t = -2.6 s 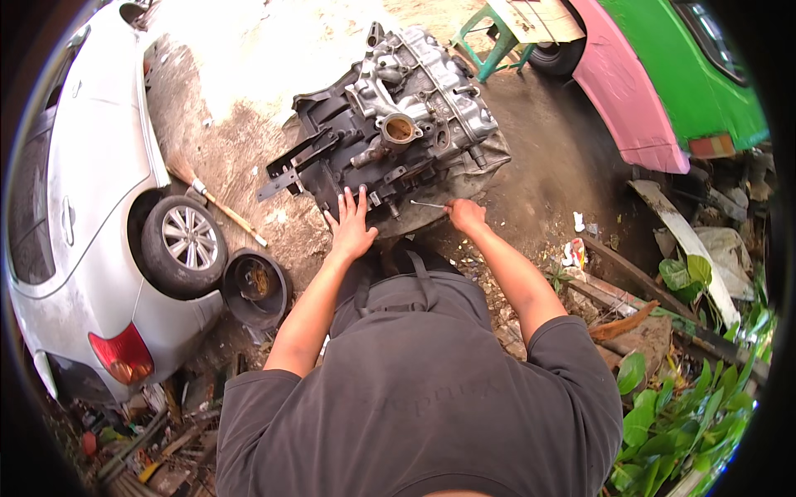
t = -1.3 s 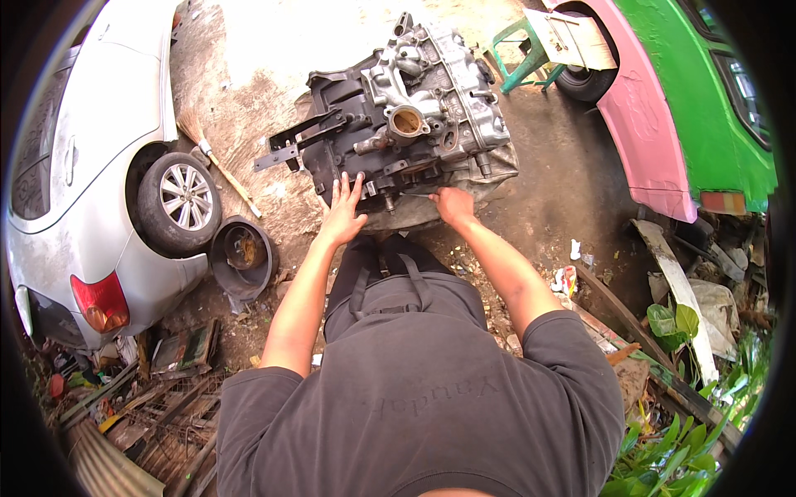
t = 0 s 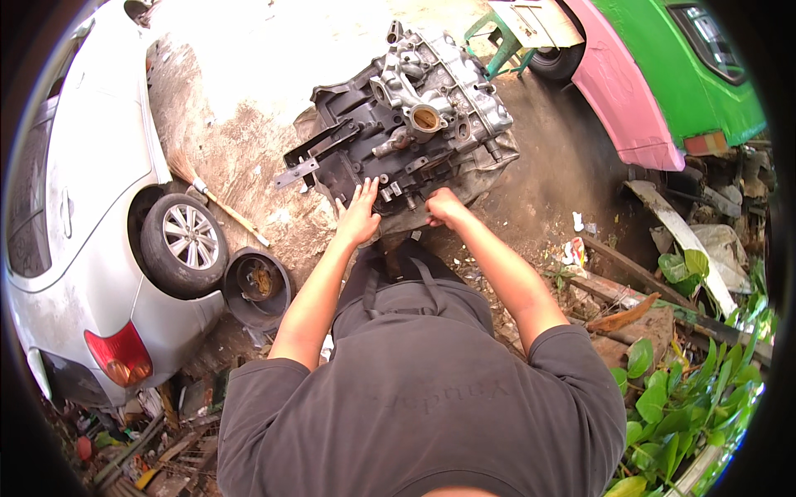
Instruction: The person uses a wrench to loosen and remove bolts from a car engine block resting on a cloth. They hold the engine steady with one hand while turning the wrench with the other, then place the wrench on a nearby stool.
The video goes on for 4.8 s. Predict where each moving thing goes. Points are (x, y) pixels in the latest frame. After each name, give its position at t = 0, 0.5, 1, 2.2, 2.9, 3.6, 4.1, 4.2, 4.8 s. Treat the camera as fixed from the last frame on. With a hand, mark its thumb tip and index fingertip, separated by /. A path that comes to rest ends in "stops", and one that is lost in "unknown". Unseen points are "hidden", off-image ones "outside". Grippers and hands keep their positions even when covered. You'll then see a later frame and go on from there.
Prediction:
silver metal wrench: (427, 199) (426, 203) (441, 213) (434, 193) (435, 192) (436, 191) (446, 190) (436, 196) (424, 204)
right hand: (426, 205)/(423, 207) (431, 208)/(431, 208) (449, 216)/(450, 221) (452, 193)/(451, 190) (452, 191)/(454, 189) (450, 192)/(457, 189) (451, 190)/(448, 186) (433, 200)/(431, 197) (417, 209)/(419, 198)

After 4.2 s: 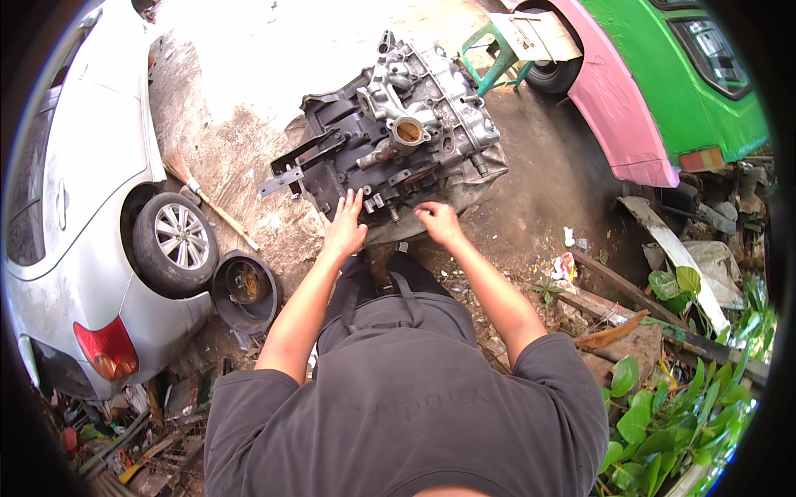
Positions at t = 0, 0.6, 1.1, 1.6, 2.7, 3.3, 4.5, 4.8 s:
silver metal wrench: (420, 209) (409, 216) (409, 218) (439, 209) (420, 203) (420, 202) (408, 217) (433, 225)
right hand: (417, 212)/(416, 210) (402, 221)/(405, 210) (406, 225)/(407, 215) (447, 218)/(449, 218) (436, 203)/(434, 198) (434, 202)/(437, 198) (405, 220)/(406, 213) (435, 234)/(432, 232)

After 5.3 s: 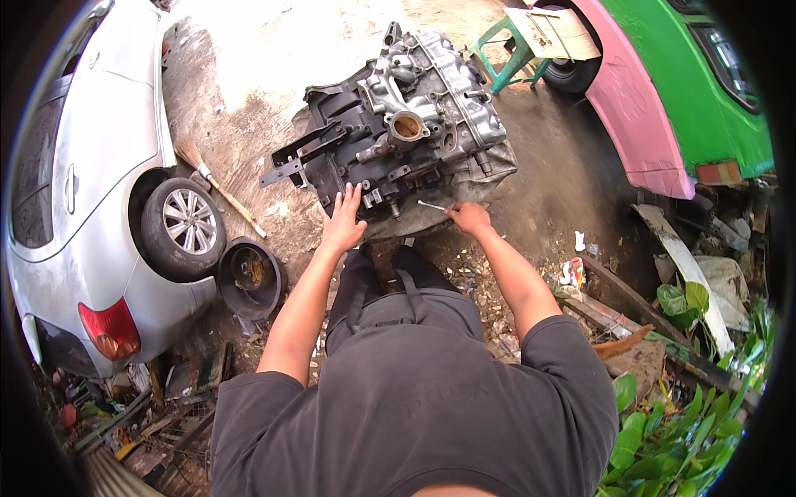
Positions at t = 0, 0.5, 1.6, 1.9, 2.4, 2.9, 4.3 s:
silver metal wrench: (437, 207) (424, 203) (423, 200) (422, 198) (434, 194) (396, 221) (426, 208)
right hand: (446, 211)/(454, 211) (435, 205)/(441, 201) (434, 200)/(444, 197) (432, 198)/(444, 196) (442, 196)/(444, 192) (387, 223)/(395, 219) (437, 209)/(443, 207)

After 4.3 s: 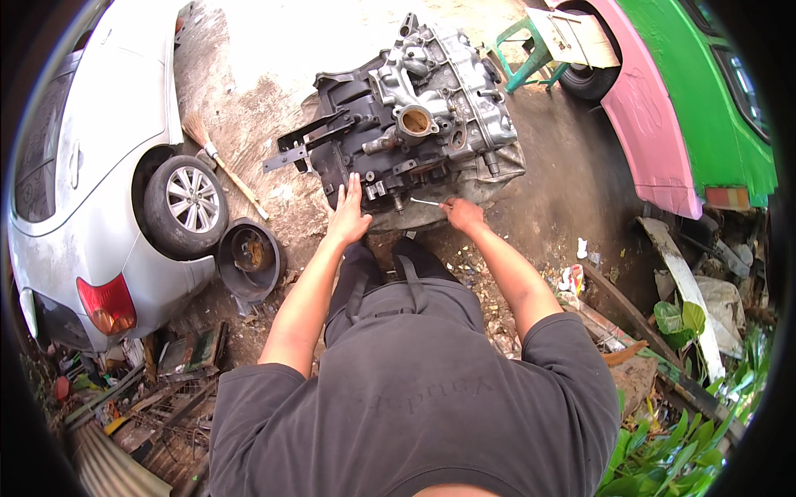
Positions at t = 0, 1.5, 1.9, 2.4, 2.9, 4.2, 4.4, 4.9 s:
silver metal wrench: (430, 203) (442, 189) (410, 219) (433, 221) (439, 206) (430, 195) (435, 195) (421, 203)
right hand: (442, 205)/(448, 203) (447, 193)/(456, 189) (409, 212)/(411, 208) (436, 230)/(434, 224) (450, 214)/(453, 210) (441, 197)/(452, 195) (445, 195)/(456, 195) (416, 207)/(419, 203)

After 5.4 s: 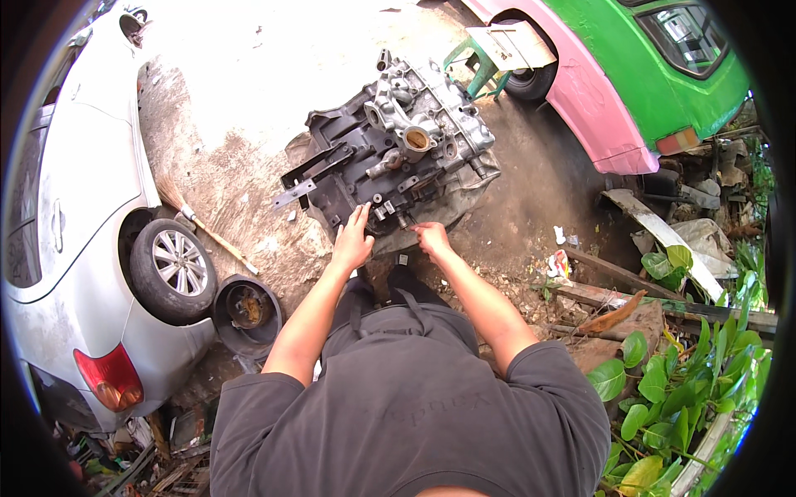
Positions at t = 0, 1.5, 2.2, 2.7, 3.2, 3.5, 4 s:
silver metal wrench: (413, 225) (421, 214) (421, 209) (416, 217) (421, 224) (434, 228) (429, 221)
right hand: (416, 228)/(410, 229) (432, 214)/(433, 211) (430, 207)/(441, 203) (416, 221)/(417, 223) (420, 231)/(419, 222) (441, 237)/(435, 238) (441, 223)/(441, 220)

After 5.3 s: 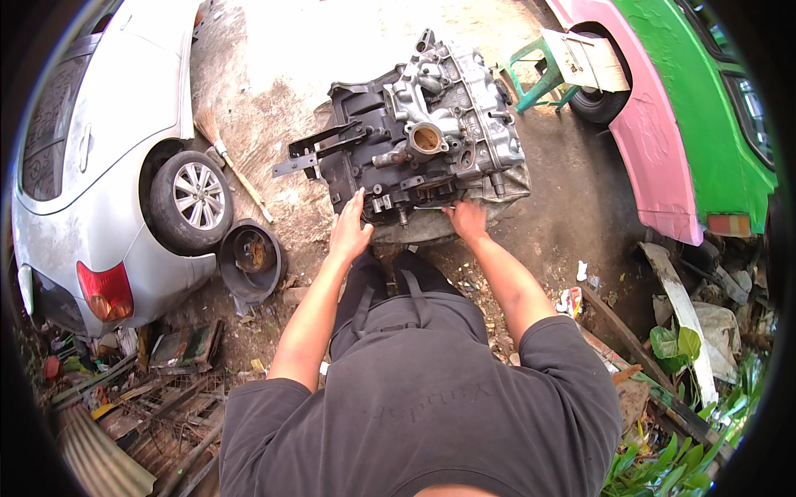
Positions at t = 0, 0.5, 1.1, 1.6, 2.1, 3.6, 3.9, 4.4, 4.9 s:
silver metal wrench: (437, 207) (432, 213) (424, 221) (424, 219) (443, 229) (436, 208) (440, 205) (405, 225) (413, 224)
right hand: (445, 210)/(455, 208) (437, 216)/(438, 213) (424, 224)/(424, 216) (427, 225)/(433, 212) (443, 238)/(441, 228) (449, 208)/(456, 207) (456, 206)/(465, 202) (399, 227)/(406, 222) (414, 224)/(409, 221)

